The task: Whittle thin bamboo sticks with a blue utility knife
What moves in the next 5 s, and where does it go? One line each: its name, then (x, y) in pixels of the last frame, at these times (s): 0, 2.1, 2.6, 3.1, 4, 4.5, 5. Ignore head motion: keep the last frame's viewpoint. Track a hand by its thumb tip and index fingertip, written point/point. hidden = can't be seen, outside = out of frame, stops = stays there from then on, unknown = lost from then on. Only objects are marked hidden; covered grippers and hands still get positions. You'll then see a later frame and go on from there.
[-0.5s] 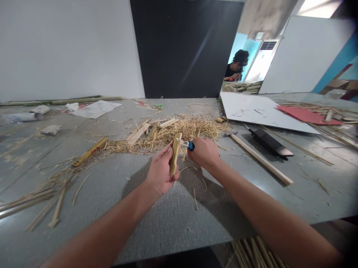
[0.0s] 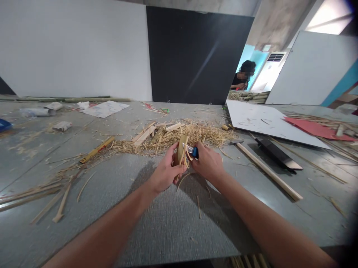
blue and black utility knife: (195, 152) (176, 138) (171, 131) (222, 114) (197, 156) (197, 152) (191, 155)
short flat bamboo piece: (181, 152) (154, 144) hidden hidden (164, 154) (184, 149) (185, 150)
left hand: (187, 166)/(183, 144) (162, 144)/(163, 143) unknown
right hand: (189, 152)/(195, 150) (162, 142)/(167, 137) (163, 135)/(167, 130) (210, 112)/(215, 111) (191, 157)/(191, 153) (193, 154)/(194, 150) (189, 158)/(189, 154)

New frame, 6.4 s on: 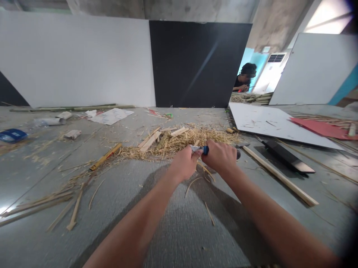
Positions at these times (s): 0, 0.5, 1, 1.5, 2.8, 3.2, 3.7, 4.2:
blue and black utility knife: (210, 151) (211, 151) (198, 155) (201, 159) (202, 159) (212, 144) (199, 162) (199, 162)
short flat bamboo piece: (192, 152) (193, 152) (184, 154) (185, 156) (184, 153) (176, 146) (187, 156) (188, 156)
left hand: (201, 151)/(196, 158) (200, 148)/(197, 156) (191, 153)/(186, 159) (194, 160)/(185, 157) (192, 155)/(182, 159) (186, 147)/(177, 157) (197, 161)/(192, 158) (195, 161)/(189, 167)
right hand: (203, 151)/(210, 149) (203, 149)/(210, 149) (193, 159)/(196, 153) (195, 162)/(196, 156) (198, 157)/(203, 154) (209, 145)/(213, 146) (192, 165)/(194, 157) (194, 165)/(197, 158)

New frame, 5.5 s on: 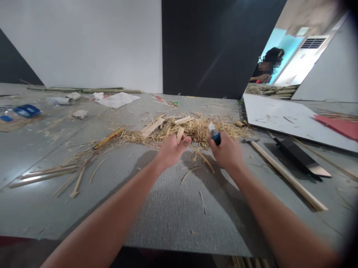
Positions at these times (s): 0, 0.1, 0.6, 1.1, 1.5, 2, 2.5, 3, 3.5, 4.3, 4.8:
blue and black utility knife: (216, 138) (208, 144) (200, 154) (202, 154) (203, 149) (202, 146) (203, 145) (208, 144) (202, 148) (200, 150) (203, 149)
short flat bamboo piece: (179, 138) (182, 140) (189, 144) (192, 145) (189, 144) (189, 142) (188, 140) (190, 140) (188, 142) (191, 144) (189, 148)
left hand: (191, 138)/(185, 146) (195, 143)/(189, 146) (198, 150)/(191, 149) (199, 153)/(191, 149) (199, 148)/(189, 148) (200, 143)/(188, 147) (199, 140)/(189, 146) (196, 144)/(187, 146) (195, 147)/(189, 139) (197, 144)/(194, 149) (201, 148)/(190, 151)
right hand: (210, 137)/(216, 140) (201, 143)/(208, 144) (192, 155)/(198, 154) (194, 155)/(200, 154) (194, 149)/(203, 151) (195, 147)/(201, 151) (195, 144)/(202, 149) (200, 146)/(207, 145) (195, 150)/(200, 149) (194, 150)/(199, 150) (197, 149)/(203, 149)

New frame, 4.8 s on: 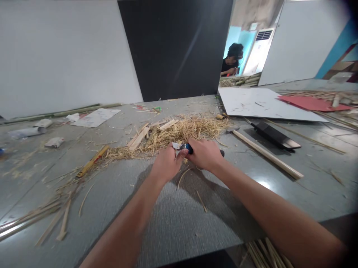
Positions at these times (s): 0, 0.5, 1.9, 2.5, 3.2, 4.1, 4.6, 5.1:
blue and black utility knife: (191, 149) (189, 150) (193, 151) (197, 145) (197, 143) (195, 151) (213, 148) (199, 151)
short flat bamboo piece: (177, 151) (176, 150) (180, 149) (173, 159) (179, 165) (171, 164) (167, 166) (188, 158)
left hand: (187, 149)/(179, 154) (185, 150)/(179, 154) (188, 152)/(181, 153) (171, 141)/(172, 149) (184, 151)/(184, 150) (180, 152)/(182, 159) (176, 154)/(183, 157) (181, 148)/(184, 145)
right hand: (185, 151)/(191, 148) (184, 151)/(190, 149) (188, 154)/(191, 150) (189, 149)/(192, 145) (185, 148)/(188, 146) (190, 155)/(193, 157) (202, 149)/(207, 153) unknown

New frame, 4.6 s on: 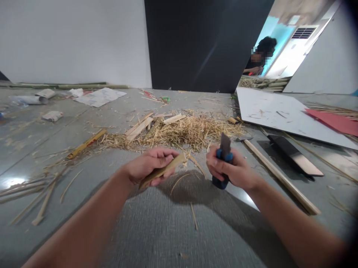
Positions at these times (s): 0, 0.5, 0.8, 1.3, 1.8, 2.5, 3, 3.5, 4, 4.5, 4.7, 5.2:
blue and black utility knife: (223, 162) (205, 163) (195, 163) (191, 162) (158, 152) (170, 164) (171, 168) (171, 171) (174, 173) (175, 162) (171, 163) (170, 168)
short flat bamboo piece: (162, 171) (189, 168) (195, 165) (204, 165) (203, 154) (201, 157) (198, 155) (199, 158) (203, 160) (204, 157) (202, 158) (199, 164)
left hand: (176, 159)/(183, 163) (183, 154)/(187, 151) (192, 158)/(198, 158) (194, 158)/(192, 152) (160, 134)/(163, 131) (188, 164)/(189, 144) (189, 168)/(190, 149) (188, 168)/(189, 153) (190, 165)/(187, 158) (189, 161)/(190, 150) (185, 163)/(189, 152) (185, 166)/(186, 161)

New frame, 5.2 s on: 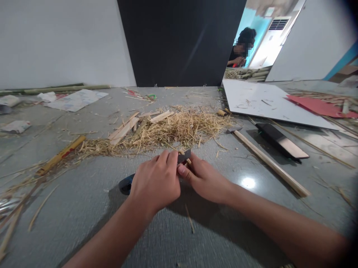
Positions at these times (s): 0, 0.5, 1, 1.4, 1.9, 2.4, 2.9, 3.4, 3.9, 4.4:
blue and black utility knife: (158, 170) (159, 168) (164, 165) (161, 167) (164, 168) (158, 148) (166, 162) (163, 163) (157, 148) (166, 161)
short flat bamboo piece: (190, 162) (189, 160) (191, 161) (191, 159) (191, 159) (199, 149) (195, 157) (193, 158) (197, 154) (194, 156)
left hand: (174, 167)/(176, 160) (175, 164)/(170, 162) (172, 168)/(175, 159) (174, 166)/(172, 160) (179, 163)/(172, 163) (160, 149)/(155, 147) (177, 163)/(174, 158) (173, 165)/(171, 159) (162, 149)/(157, 151) (176, 163)/(173, 158)
right hand: (178, 168)/(182, 168) (177, 169)/(179, 166) (176, 169)/(181, 165) (177, 168)/(181, 165) (178, 165)/(190, 169) (183, 153)/(196, 159) (181, 157)/(191, 164) (176, 166)/(187, 163) (183, 157)/(194, 164) (178, 162)/(190, 166)

